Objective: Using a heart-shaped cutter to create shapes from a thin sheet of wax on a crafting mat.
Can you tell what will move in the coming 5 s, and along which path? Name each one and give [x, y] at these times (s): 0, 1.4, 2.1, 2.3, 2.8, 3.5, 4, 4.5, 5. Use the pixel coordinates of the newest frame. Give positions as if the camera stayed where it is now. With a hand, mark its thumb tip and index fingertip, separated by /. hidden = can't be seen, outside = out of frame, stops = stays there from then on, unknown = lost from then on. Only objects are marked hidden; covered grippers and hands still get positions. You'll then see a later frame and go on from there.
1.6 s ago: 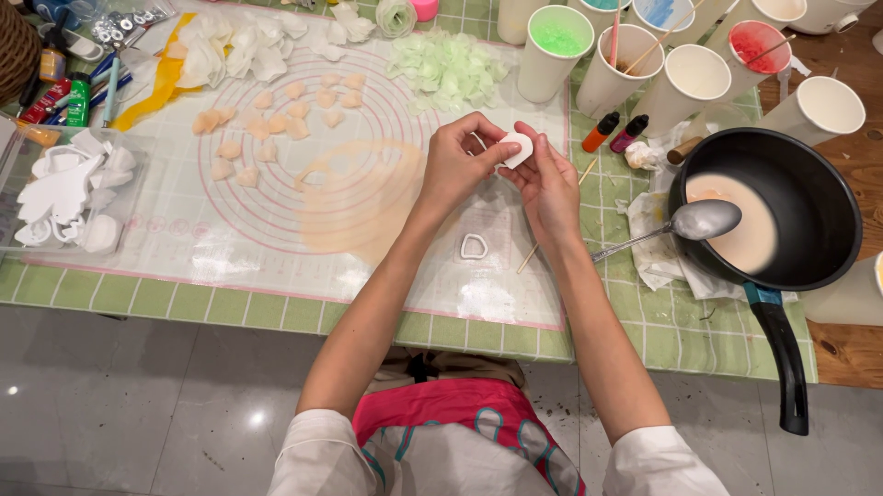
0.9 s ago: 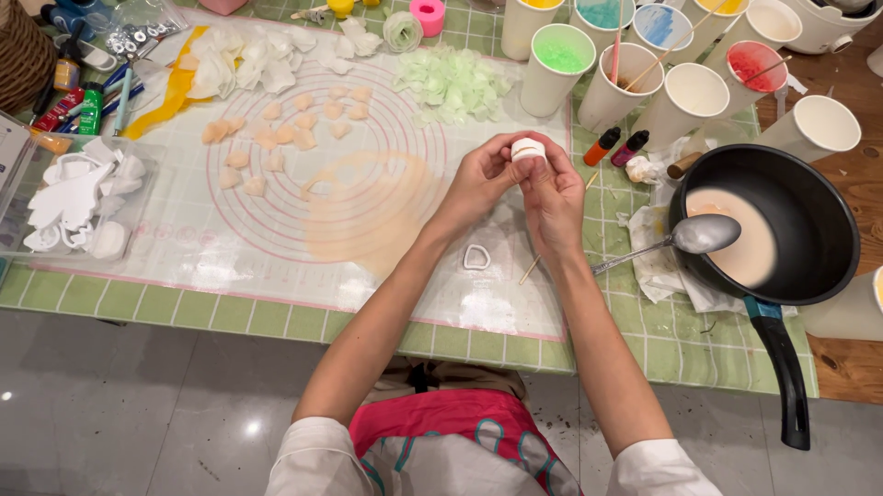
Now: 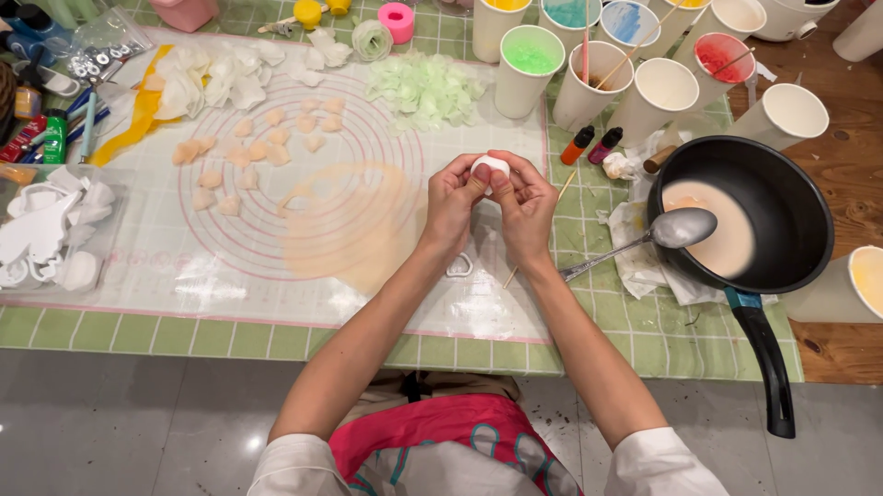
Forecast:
white petal mold half: [490, 168] [498, 168] [505, 163] [503, 163] [495, 167] [489, 170] [477, 196] [475, 192] [472, 188]
white petal mold half: [491, 161] [498, 162] [505, 154] [504, 156] [497, 160] [500, 163] [509, 164] [509, 164] [511, 189]
thin peach wax petal: hidden hidden hidden hidden hidden hidden [508, 159] [504, 159] [473, 144]
left hand: [486, 165]/[495, 157] [501, 169]/[503, 166] [513, 169]/[513, 154] [509, 170]/[510, 157] [502, 164]/[507, 161] [486, 154]/[488, 151] [483, 189]/[469, 188] [504, 179]/[498, 170] [468, 143]/[466, 147]
right hand: [493, 171]/[492, 151] [519, 165]/[495, 146] [531, 159]/[503, 135] [531, 161]/[497, 145] [519, 163]/[494, 143] [507, 166]/[495, 144] [533, 158]/[508, 144] [526, 158]/[507, 147] [529, 161]/[507, 164]

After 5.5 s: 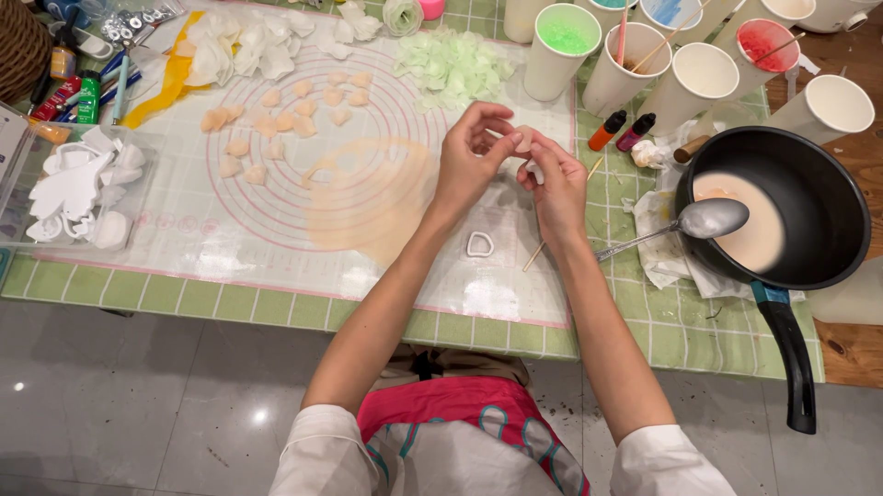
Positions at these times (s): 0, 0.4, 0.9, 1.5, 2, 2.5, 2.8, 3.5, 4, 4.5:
white petal mold half: [535, 169] [537, 170] [541, 173] [542, 168] [545, 175] [552, 170] [554, 169] [547, 174] stops
thin peach wax petal: [523, 138] [504, 138] [506, 141] [511, 139] [514, 142] [522, 128] [525, 127] [205, 159] stops
left hand: [518, 136]/[512, 119] [497, 131]/[497, 131] [501, 137]/[502, 139] [509, 131]/[505, 136] [512, 132]/[509, 142] [511, 130]/[509, 134] [513, 133]/[510, 137] [204, 151]/[196, 159] [187, 154]/[182, 156] [458, 253]/[466, 224]
right hand: [537, 145]/[525, 128] [513, 153]/[519, 134] [514, 159]/[517, 148] [514, 152]/[521, 142] [513, 154]/[518, 147] [527, 145]/[531, 140] [528, 147]/[532, 142] [517, 154]/[517, 144] [513, 153]/[513, 147] [524, 149]/[520, 145]

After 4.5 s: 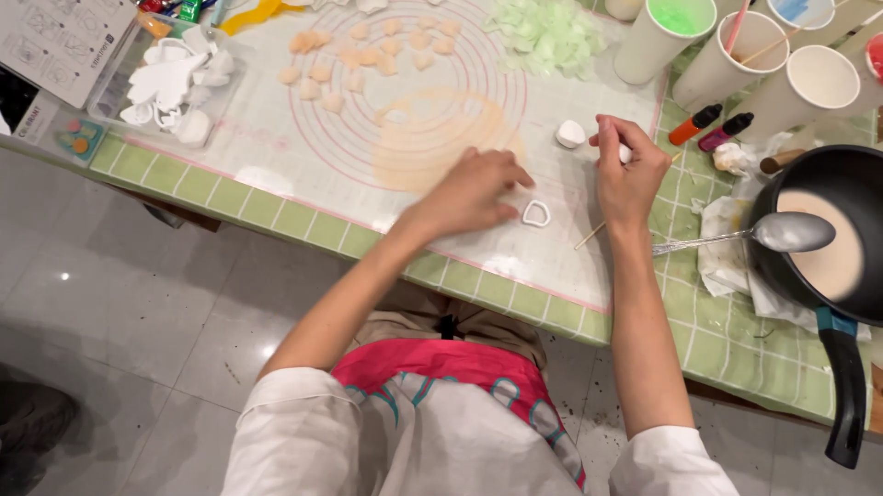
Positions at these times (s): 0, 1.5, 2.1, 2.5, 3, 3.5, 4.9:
white petal mold half: [624, 153] [437, 143] hidden hidden hidden hidden [437, 143]
white heart-shaped cutter: [535, 214] [400, 144] [405, 146] [406, 149] [405, 149] [398, 142] [400, 149]
left hand: [512, 216]/[527, 189] [408, 163]/[388, 138] [401, 156]/[395, 138] [405, 157]/[396, 139] [405, 158]/[395, 141] [396, 156]/[391, 133] [397, 164]/[399, 142]
right hand: [604, 123]/[600, 118] [409, 150]/[407, 135] [411, 153]/[411, 143] [409, 154]/[412, 147] [406, 153]/[414, 148] [412, 153]/[408, 138] [403, 176]/[409, 136]

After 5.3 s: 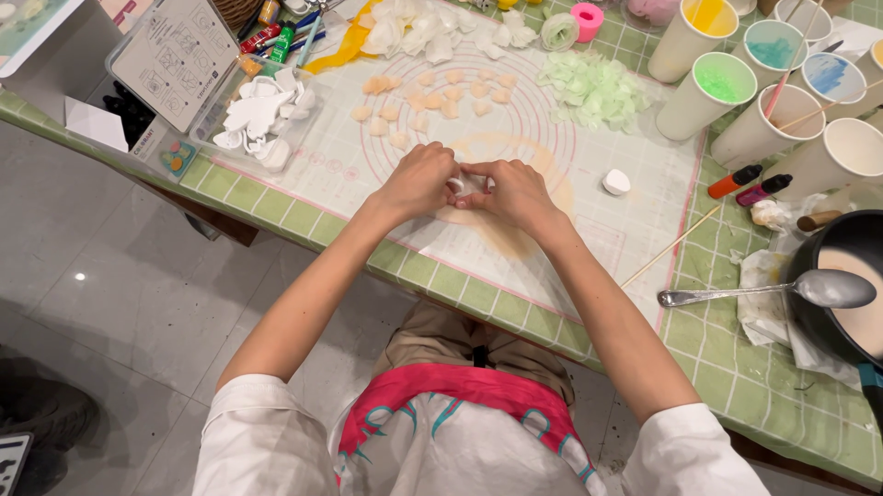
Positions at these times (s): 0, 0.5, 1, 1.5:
left hand: [453, 197]/[448, 185] [451, 194]/[448, 183] [445, 195]/[428, 182] [447, 200]/[436, 182]
right hand: [456, 210]/[463, 170] [456, 210]/[463, 168] [456, 209]/[462, 169] [455, 188]/[457, 182]

